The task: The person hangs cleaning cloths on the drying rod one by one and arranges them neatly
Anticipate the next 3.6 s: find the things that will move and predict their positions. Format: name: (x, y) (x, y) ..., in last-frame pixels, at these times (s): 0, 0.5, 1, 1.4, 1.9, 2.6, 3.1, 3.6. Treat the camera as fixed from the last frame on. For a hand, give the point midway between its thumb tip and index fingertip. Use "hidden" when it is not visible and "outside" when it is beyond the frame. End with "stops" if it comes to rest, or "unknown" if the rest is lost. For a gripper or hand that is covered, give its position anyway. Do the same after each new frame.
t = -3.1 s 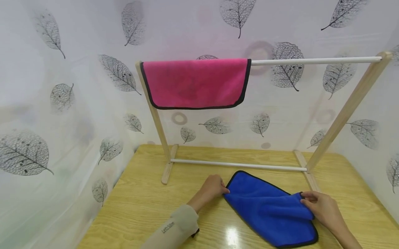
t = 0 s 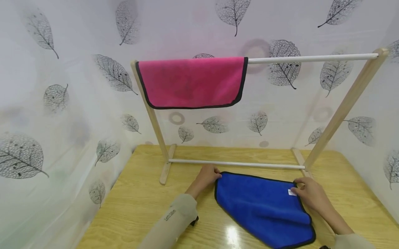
blue cloth with black trim: (266, 207) (267, 207) (266, 207) (266, 207) (265, 204) (269, 197) (268, 191) (271, 187)
left hand: (221, 176) (222, 176) (221, 177) (221, 175) (220, 170) (220, 162) (220, 156) (221, 152)
right hand: (294, 186) (290, 186) (291, 187) (293, 188) (295, 186) (302, 177) (310, 172) (317, 168)

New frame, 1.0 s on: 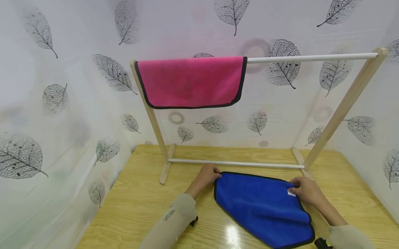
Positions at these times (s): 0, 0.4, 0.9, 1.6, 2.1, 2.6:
blue cloth with black trim: (266, 207) (265, 206) (265, 203) (268, 196) (267, 190) (270, 186)
left hand: (221, 176) (220, 174) (219, 170) (219, 162) (220, 156) (220, 151)
right hand: (290, 187) (292, 188) (294, 185) (301, 177) (310, 171) (316, 168)

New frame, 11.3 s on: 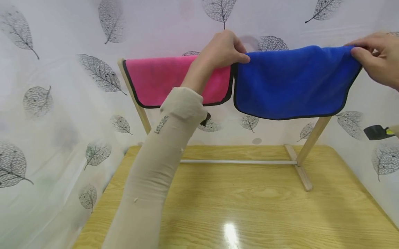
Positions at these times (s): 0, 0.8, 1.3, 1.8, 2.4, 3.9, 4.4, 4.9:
left hand: (249, 56) (247, 51) (249, 54) (249, 57) (248, 54) (247, 54) (245, 57) (244, 38)
right hand: (354, 44) (355, 47) (359, 42) (356, 47) (357, 47) (364, 44) (362, 45) (364, 41)

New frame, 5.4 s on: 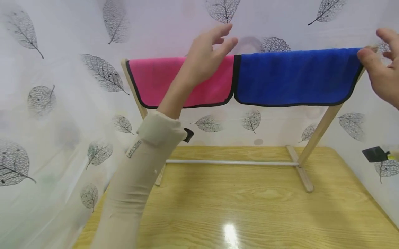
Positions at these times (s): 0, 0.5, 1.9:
left hand: (235, 31) (214, 74) (183, 142)
right hand: (376, 37) (345, 69) (300, 142)

